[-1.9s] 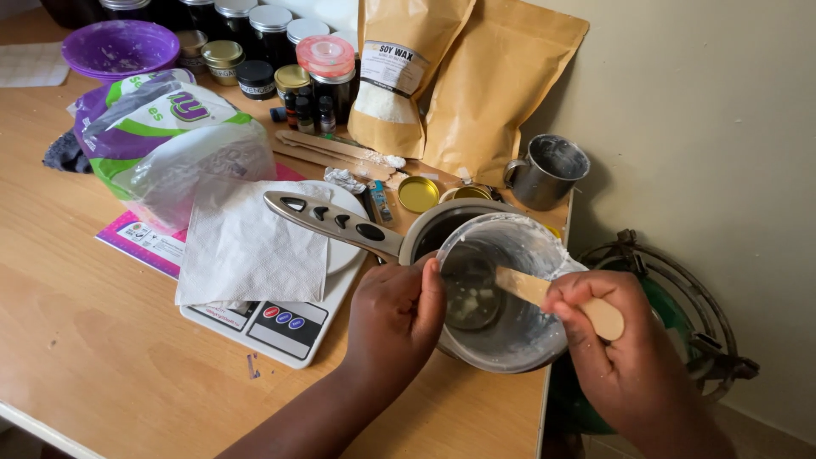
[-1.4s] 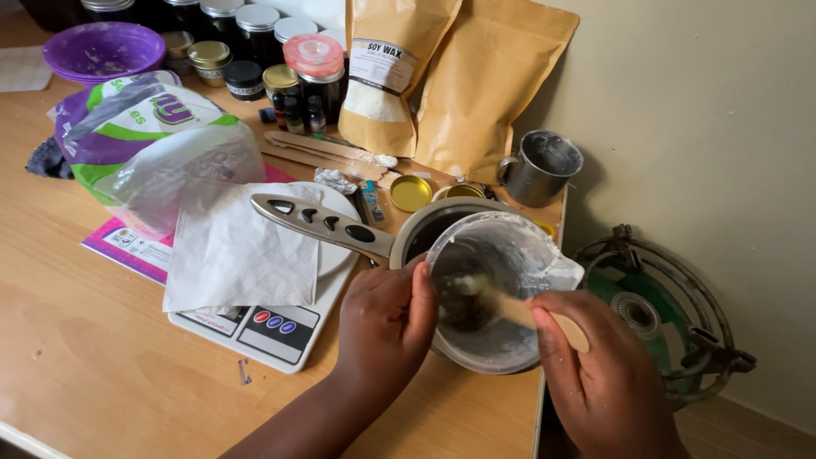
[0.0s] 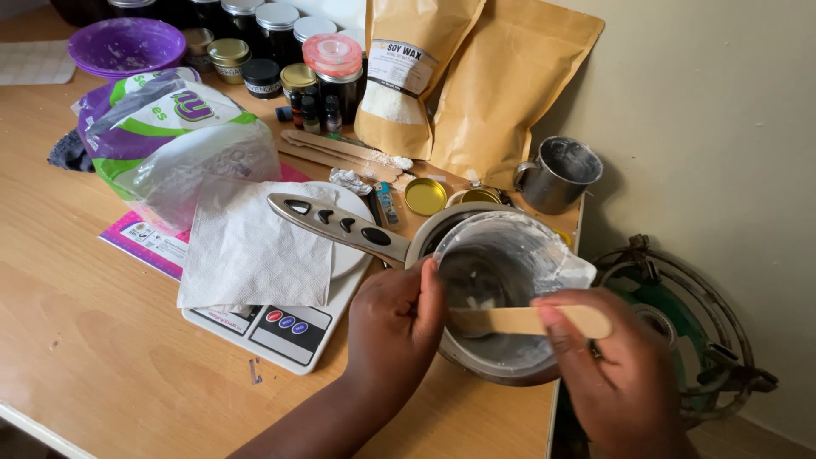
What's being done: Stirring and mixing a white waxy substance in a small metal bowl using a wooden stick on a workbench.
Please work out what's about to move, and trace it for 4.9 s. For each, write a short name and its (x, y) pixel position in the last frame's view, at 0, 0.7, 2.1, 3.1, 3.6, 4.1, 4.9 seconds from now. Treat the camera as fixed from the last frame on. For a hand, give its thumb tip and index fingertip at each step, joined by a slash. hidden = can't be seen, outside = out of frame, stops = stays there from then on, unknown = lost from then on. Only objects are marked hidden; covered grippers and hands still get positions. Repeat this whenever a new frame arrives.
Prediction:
clear plastic measuring jug: (502, 291) (507, 275) (519, 294) (512, 290) (508, 295) (517, 300) (517, 299)
flat wooden stirring stick: (529, 321) (559, 300) (592, 279) (568, 276) (540, 294) (539, 314) (539, 303)
left hand: (432, 266)/(411, 320) (462, 284)/(434, 212) (439, 277)/(448, 247) (449, 285)/(447, 245) (450, 288)/(451, 250) stops
right hand: (557, 312)/(544, 301) (598, 287)/(583, 277) (614, 264)/(606, 249) (589, 276)/(583, 263) (563, 296)/(552, 281) (558, 307)/(542, 295) (564, 305)/(552, 291)

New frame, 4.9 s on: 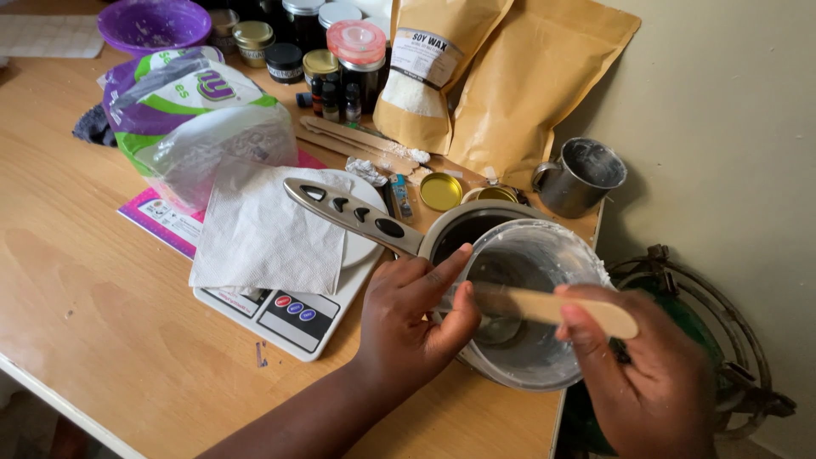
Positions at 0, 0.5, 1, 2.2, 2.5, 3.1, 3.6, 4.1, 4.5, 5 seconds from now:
flat wooden stirring stick: (553, 309) (545, 311) (540, 320) (590, 291) (557, 316) (610, 302) (595, 307) (596, 300) (596, 305) (606, 296)
right hand: (580, 313)/(568, 297) (568, 313)/(557, 294) (567, 316)/(550, 304) (607, 300)/(602, 282) (588, 310)/(577, 298) (637, 296)/(625, 288) (625, 298)/(614, 279) (633, 290)/(622, 277) (638, 296)/(624, 285) (644, 290)/(634, 276)

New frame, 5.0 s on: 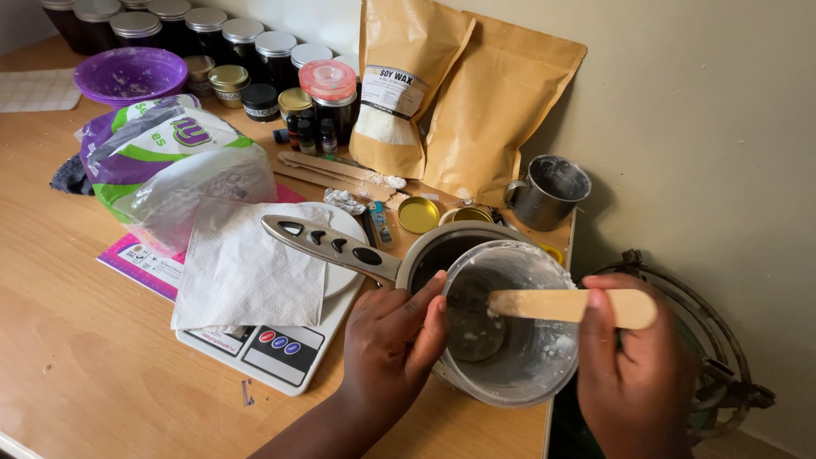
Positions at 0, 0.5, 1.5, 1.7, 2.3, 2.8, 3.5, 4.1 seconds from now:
right hand: (604, 299)/(595, 286) (587, 305)/(579, 292) (586, 309)/(576, 296) (613, 313)/(601, 299) (598, 310)/(590, 295) (582, 312)/(576, 296) (600, 305)/(591, 291) (594, 303)/(585, 292)

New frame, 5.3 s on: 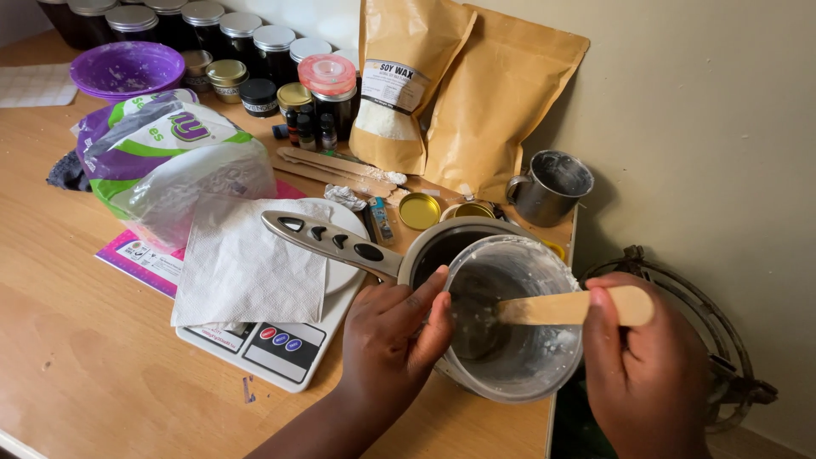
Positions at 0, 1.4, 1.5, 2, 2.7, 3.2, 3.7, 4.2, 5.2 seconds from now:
flat wooden stirring stick: (574, 309) (547, 301) (520, 305) (515, 313) (552, 308) (553, 300) (530, 305) (516, 326) (522, 348)
right hand: (608, 298)/(597, 288) (557, 309)/(550, 292) (539, 321)/(523, 301) (534, 335)/(516, 311) (560, 320)/(550, 300) (562, 314)/(552, 292) (540, 326)/(527, 304) (527, 339)/(512, 317) (540, 345)/(525, 330)

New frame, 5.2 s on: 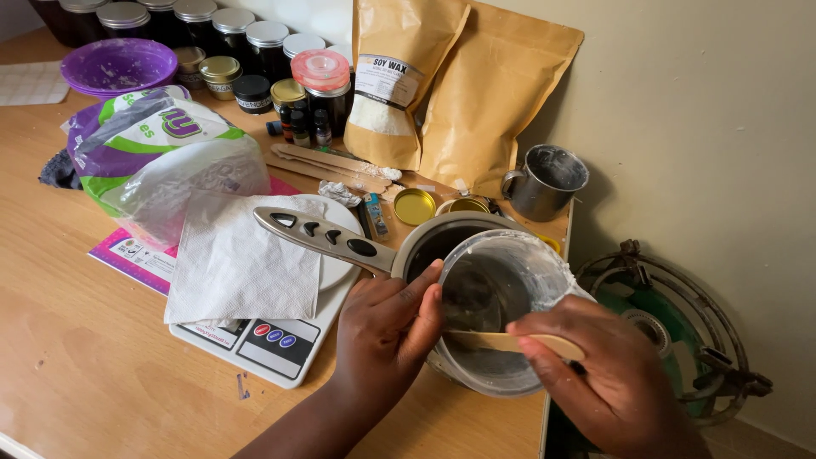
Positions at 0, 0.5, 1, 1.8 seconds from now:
flat wooden stirring stick: (514, 343) (526, 336) (540, 320) (513, 339)
right hand: (532, 339)/(516, 325) (541, 331)/(523, 320) (553, 316)/(544, 302) (532, 333)/(516, 323)

